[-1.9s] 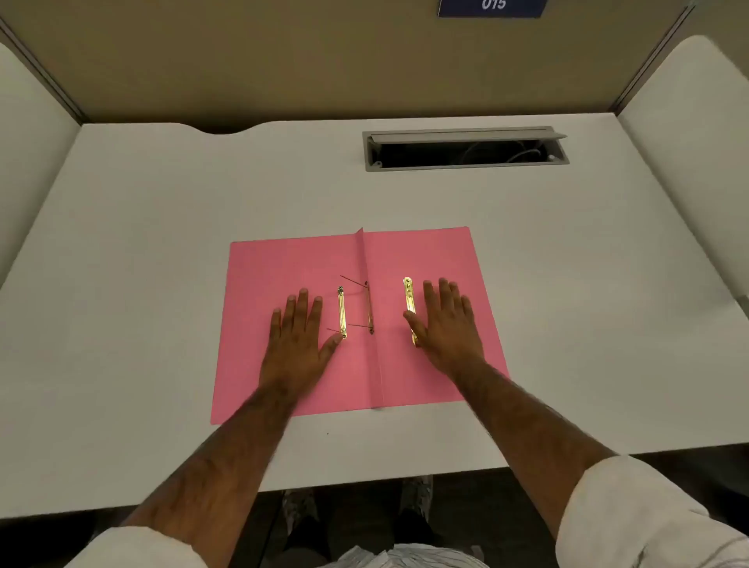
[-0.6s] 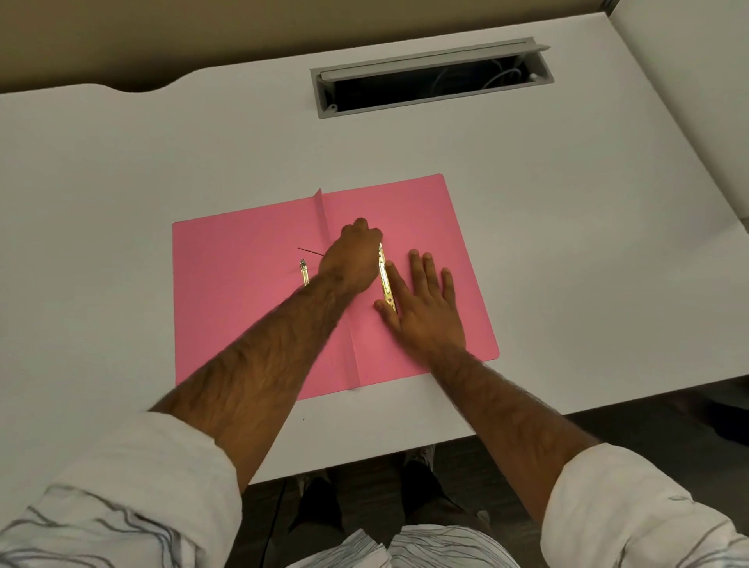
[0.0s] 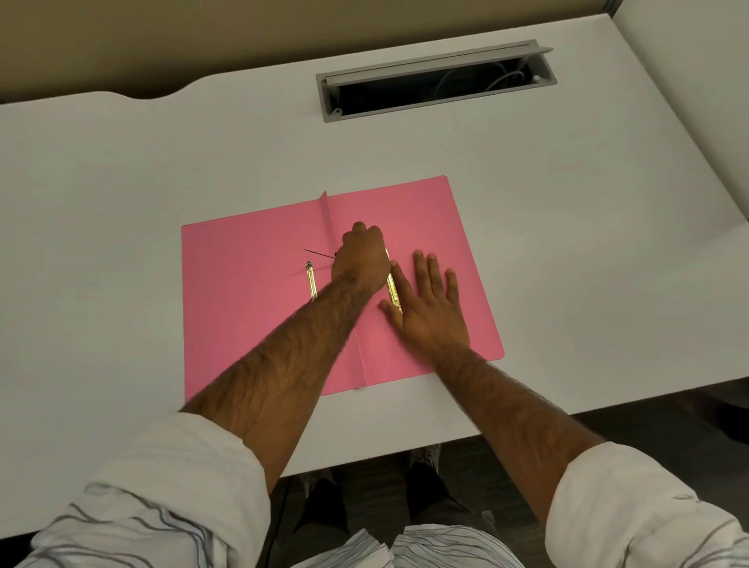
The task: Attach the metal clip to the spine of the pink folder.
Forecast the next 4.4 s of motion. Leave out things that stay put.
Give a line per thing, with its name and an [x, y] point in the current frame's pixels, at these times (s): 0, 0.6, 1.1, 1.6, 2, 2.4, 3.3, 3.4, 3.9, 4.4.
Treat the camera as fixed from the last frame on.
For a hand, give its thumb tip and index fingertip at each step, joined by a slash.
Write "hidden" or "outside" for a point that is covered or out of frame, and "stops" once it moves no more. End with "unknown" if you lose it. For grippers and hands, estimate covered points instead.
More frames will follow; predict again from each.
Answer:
gold metal clip bar: [392, 282] [374, 260] [300, 274] [301, 278] [310, 275] [310, 272] [312, 273] [315, 274] [318, 275] [327, 277]
left hand: [383, 254]/[375, 242] [361, 233]/[365, 232] [302, 262]/[301, 264] [299, 258]/[303, 255] [313, 262]/[311, 259] [319, 255]/[311, 252] [318, 248]/[311, 249] [322, 249]/[313, 250] [326, 250]/[314, 251] [332, 257]/[319, 254]
right hand: [384, 299]/[399, 260] [383, 278]/[387, 250] [300, 290]/[294, 272] [319, 250]/[316, 246] [324, 254]/[324, 255] [333, 251]/[328, 246] [333, 296]/[321, 291] [333, 295]/[322, 293] [335, 298]/[323, 298] [343, 283]/[348, 285]

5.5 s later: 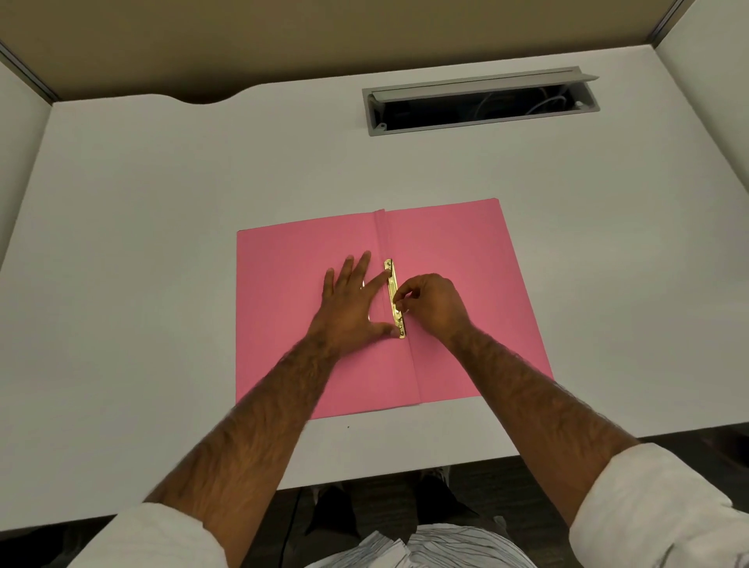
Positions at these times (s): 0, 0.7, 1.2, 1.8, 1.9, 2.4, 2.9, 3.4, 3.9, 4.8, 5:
left hand: [399, 331]/[385, 269] [396, 328]/[393, 300] [394, 324]/[391, 281] [396, 324]/[393, 300] [396, 324]/[394, 300] [393, 321]/[393, 300] [393, 320]/[393, 301] [399, 322]/[393, 300] [398, 322]/[392, 287] [400, 324]/[397, 291] [400, 324]/[397, 292]
right hand: [406, 304]/[395, 303] [405, 303]/[397, 301] [403, 311]/[395, 302] [409, 328]/[407, 326] [407, 330]/[405, 329] [409, 333]/[403, 330] [403, 343]/[402, 343] [417, 360]/[410, 342] [389, 268]/[385, 258] [392, 265]/[388, 259] [398, 272]/[395, 270]

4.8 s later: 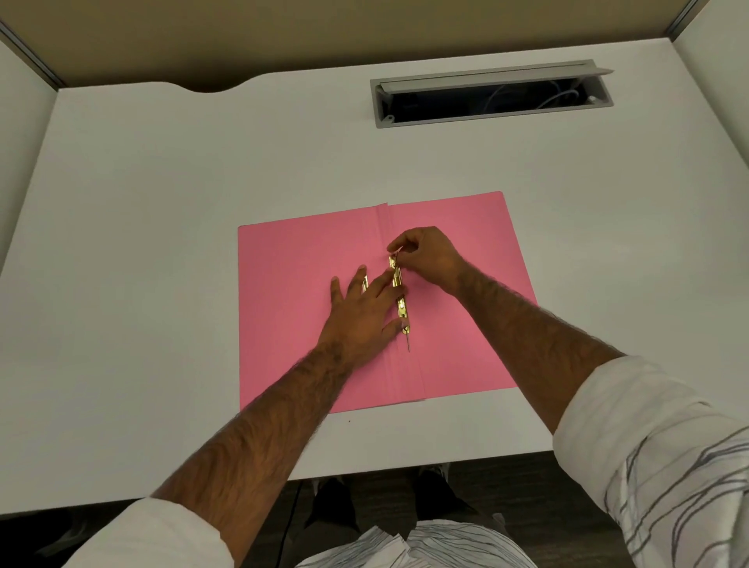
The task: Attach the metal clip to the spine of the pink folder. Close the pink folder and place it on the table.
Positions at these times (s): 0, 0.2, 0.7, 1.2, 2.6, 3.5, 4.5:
pink folder: [394, 301] [394, 301] [394, 301] [394, 301] [394, 301] [394, 301] [392, 274]
gold metal clip bar: [399, 294] [399, 294] [400, 294] [400, 293] [395, 269] stops
left hand: [404, 319]/[401, 286] [404, 319]/[401, 286] [404, 317]/[402, 286] [403, 317]/[401, 286] [361, 301]/[364, 267] [248, 325]/[235, 317] [239, 220]/[237, 200]
right hand: [397, 260]/[393, 253] [402, 266]/[399, 264] [397, 256]/[401, 256] [397, 251]/[393, 255] [391, 307]/[401, 269] [402, 303]/[399, 281] [406, 308]/[411, 289]

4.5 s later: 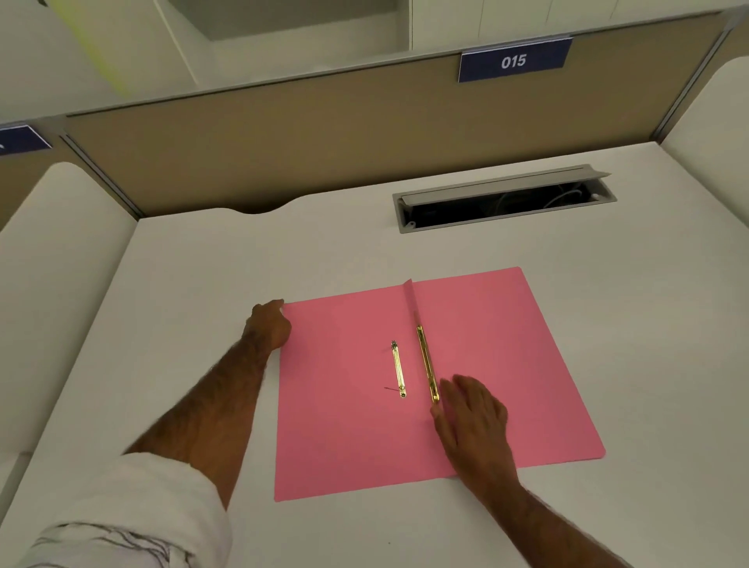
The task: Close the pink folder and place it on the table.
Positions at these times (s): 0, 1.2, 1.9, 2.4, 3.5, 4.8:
pink folder: [426, 376] [458, 365] [515, 342] [502, 360] [357, 241] [316, 223]
left hand: [279, 323]/[278, 304] [300, 246]/[344, 242] [454, 380]/[426, 346] [457, 392]/[416, 350] [297, 294]/[294, 271] [309, 272]/[280, 253]
right hand: [442, 409]/[444, 387] [436, 304]/[419, 295] [559, 319]/[529, 316] [561, 390]/[564, 367] [438, 290]/[436, 273] [371, 258]/[380, 248]

